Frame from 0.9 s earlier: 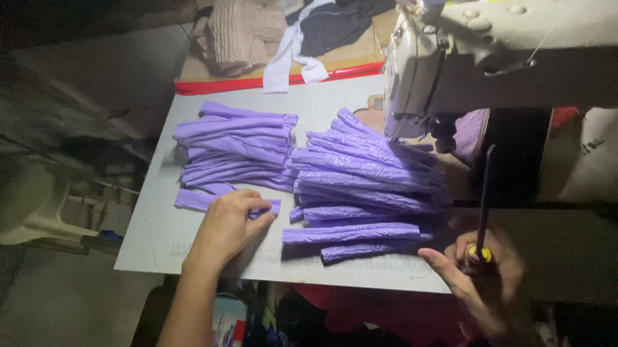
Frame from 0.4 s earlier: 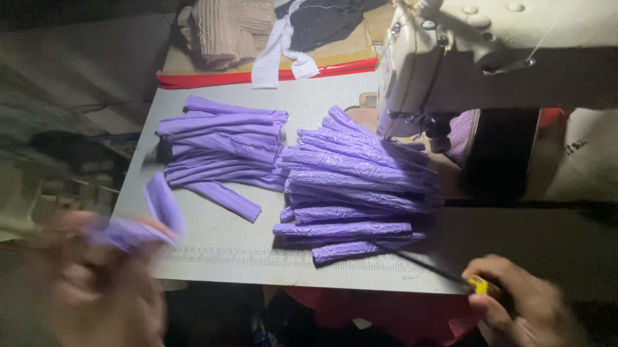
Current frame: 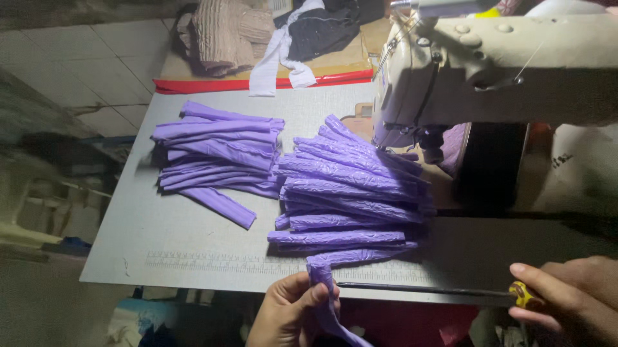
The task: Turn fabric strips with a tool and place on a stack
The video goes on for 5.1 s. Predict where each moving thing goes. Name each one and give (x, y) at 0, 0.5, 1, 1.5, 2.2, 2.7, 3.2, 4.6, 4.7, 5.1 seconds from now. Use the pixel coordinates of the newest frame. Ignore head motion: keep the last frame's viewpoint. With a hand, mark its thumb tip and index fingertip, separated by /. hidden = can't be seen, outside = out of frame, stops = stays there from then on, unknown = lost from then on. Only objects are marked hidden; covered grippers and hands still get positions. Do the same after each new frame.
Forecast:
yellow-handled screwdriver: (464, 291) (464, 292) (454, 281) (431, 299) (369, 289) (367, 277) (369, 296) (512, 322) (537, 299) (482, 242)
purple fabric strip: (326, 304) (332, 307) (339, 293) (348, 318) (310, 241) (348, 253) (337, 253) (424, 343) (392, 324) (337, 224)
left hand: (327, 286)/(331, 286) (334, 290)/(339, 288) (365, 298)/(369, 281) (379, 302)/(379, 299) (322, 254)/(355, 269) (365, 273)/(396, 287) (328, 255)/(370, 250) unknown
right hand: (517, 310)/(509, 259) (515, 308)/(513, 263) (501, 286)/(492, 246) (467, 304)/(469, 269) (392, 316)/(387, 303) (390, 314)/(378, 298) (386, 319)/(377, 314) (492, 328)/(476, 336) (487, 310)/(481, 309) (445, 276)/(452, 276)

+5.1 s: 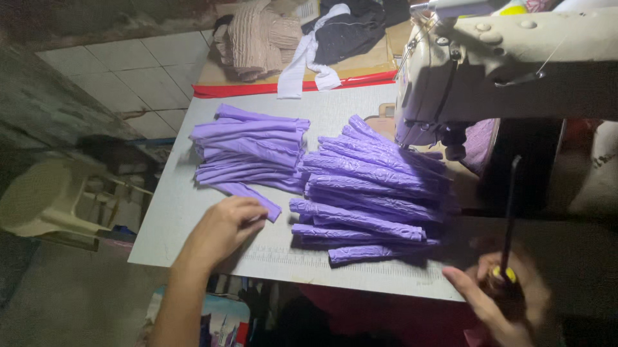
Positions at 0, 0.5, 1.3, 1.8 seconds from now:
yellow-handled screwdriver: (508, 241) (469, 268) (441, 271) (478, 284)
purple fabric strip: (247, 197) (254, 276) (343, 289) (349, 286)
left hand: (261, 224)/(267, 211) (272, 257)/(277, 262) (339, 274)/(344, 266) (342, 267)/(349, 267)
right hand: (468, 275)/(476, 275) (389, 320)/(430, 321) (476, 304)/(466, 275) (515, 301)/(515, 262)

